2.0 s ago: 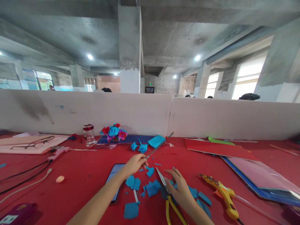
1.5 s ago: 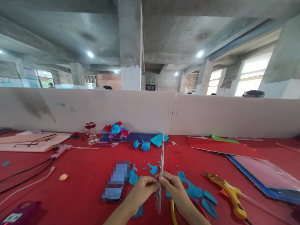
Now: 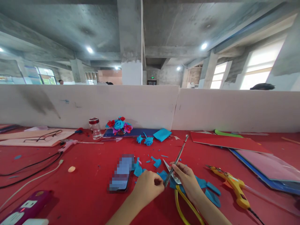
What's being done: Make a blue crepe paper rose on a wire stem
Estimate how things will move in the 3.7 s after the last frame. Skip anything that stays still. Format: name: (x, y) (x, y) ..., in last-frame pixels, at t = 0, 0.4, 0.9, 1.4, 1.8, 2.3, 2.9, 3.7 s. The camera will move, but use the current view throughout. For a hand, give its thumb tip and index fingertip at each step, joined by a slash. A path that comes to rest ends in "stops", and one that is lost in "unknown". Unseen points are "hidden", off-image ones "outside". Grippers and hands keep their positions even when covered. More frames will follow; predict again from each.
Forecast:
bundle of thin wires: (177, 161) (173, 156) (142, 146) stops
single wire stem: hidden hidden hidden hidden (174, 142) (174, 149) (169, 157) (163, 147)
left hand: (160, 183)/(163, 190) (156, 171)/(157, 179) (132, 145)/(133, 143) (153, 173)/(157, 174) (167, 172)/(169, 173) (162, 176)/(164, 176) (154, 177)/(153, 180) (135, 148)/(136, 150)
right hand: (173, 164)/(171, 166) (165, 167)/(161, 168) (178, 151)/(178, 147) (176, 140)/(176, 139) (170, 157)/(170, 158) (168, 162)/(167, 166) (188, 152)/(188, 151) (193, 150)/(195, 149)

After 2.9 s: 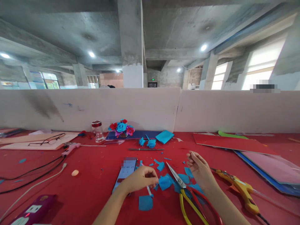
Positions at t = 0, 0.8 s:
single wire stem: (172, 160) (166, 149)
left hand: (159, 181)/(157, 184) (139, 151)/(139, 153)
right hand: (193, 155)/(192, 154) (197, 153)/(199, 152)

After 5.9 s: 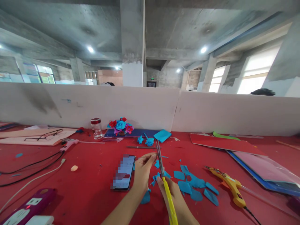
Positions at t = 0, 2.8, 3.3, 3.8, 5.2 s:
single wire stem: (157, 154) (155, 144) (151, 147) (146, 147) hidden
scissors with yellow and red handles: (163, 175) hidden hidden (175, 149) (173, 150)
left hand: (156, 156)/(156, 155) (160, 154)/(161, 162) (156, 163)/(157, 165) (151, 159)/(153, 161) (155, 218)/(164, 196)

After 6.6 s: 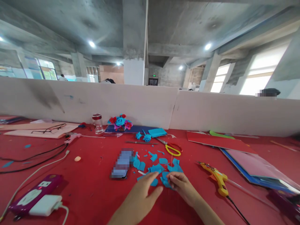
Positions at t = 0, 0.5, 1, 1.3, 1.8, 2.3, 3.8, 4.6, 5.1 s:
single wire stem: (172, 165) (158, 161) (158, 159) (158, 158) (157, 156) hidden hidden (157, 157) hidden
yellow hot glue gun: (218, 176) (218, 176) (199, 163) (188, 156) (183, 165) (184, 165) (188, 164) (187, 165) (189, 164)
left hand: (156, 186)/(155, 171) (160, 163)/(162, 165) (154, 161)/(157, 161) (150, 156)/(152, 155) (151, 158)/(154, 159) (152, 159)/(155, 159) (153, 160)/(155, 160) stops
right hand: (171, 175)/(168, 178) (179, 173)/(179, 173) unknown

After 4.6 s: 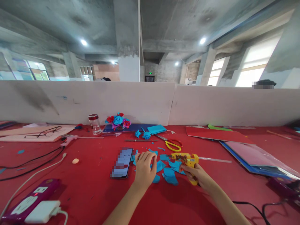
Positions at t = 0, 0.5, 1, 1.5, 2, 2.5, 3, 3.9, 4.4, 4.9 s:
single wire stem: (158, 154) hidden hidden hidden (160, 156) hidden hidden hidden hidden (144, 151)
yellow hot glue gun: (188, 159) (191, 159) (191, 159) (191, 159) (191, 159) (189, 160) (189, 159) (190, 159) (203, 155) (208, 157)
left hand: (154, 157)/(157, 158) (155, 157)/(157, 158) (155, 157)/(158, 158) (155, 158)/(158, 158) (156, 158)/(158, 160) (158, 160)/(160, 162) (155, 157)/(157, 159) (151, 155)/(154, 157) (149, 152)/(151, 155) (144, 149)/(145, 152)
right hand: (182, 165)/(182, 171) (183, 164)/(182, 170) (183, 164)/(183, 170) (183, 165)/(184, 171) (183, 164)/(184, 171) (182, 166)/(183, 173) (182, 165)/(183, 172) (183, 164)/(185, 169) (196, 156)/(199, 157) (200, 162)/(200, 158)

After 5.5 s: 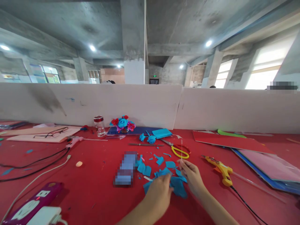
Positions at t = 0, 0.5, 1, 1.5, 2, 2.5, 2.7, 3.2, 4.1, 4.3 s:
single wire stem: (182, 150) (183, 150) (181, 152) (170, 155) (199, 147) hidden hidden hidden hidden hidden
blue crepe paper petal: hidden hidden hidden hidden (168, 194) (168, 203) (171, 206) stops
blue crepe paper petal: hidden hidden hidden hidden (185, 166) (187, 171) (186, 173) (182, 163) (174, 165) (183, 159)
blue crepe paper petal: hidden (165, 175) (169, 172) (166, 171) (165, 175) (165, 175) (167, 173) (168, 175) (169, 173) (170, 180)
left hand: (171, 186)/(173, 174) (178, 201)/(181, 199) (165, 172)/(165, 166) (165, 169)/(165, 167) (154, 160)/(154, 160) (168, 200)/(164, 191) (168, 186)/(169, 180) (165, 175)/(168, 174) (166, 171)/(166, 174) (168, 179)/(168, 177)
right hand: (180, 161)/(178, 164) (182, 161)/(180, 162) (181, 161)/(179, 163) (174, 166)/(171, 170) (196, 156)/(193, 155) (184, 173)/(184, 169) (188, 177)/(182, 172) (186, 163)/(184, 163) (180, 163)/(180, 165) (190, 159)/(188, 161)

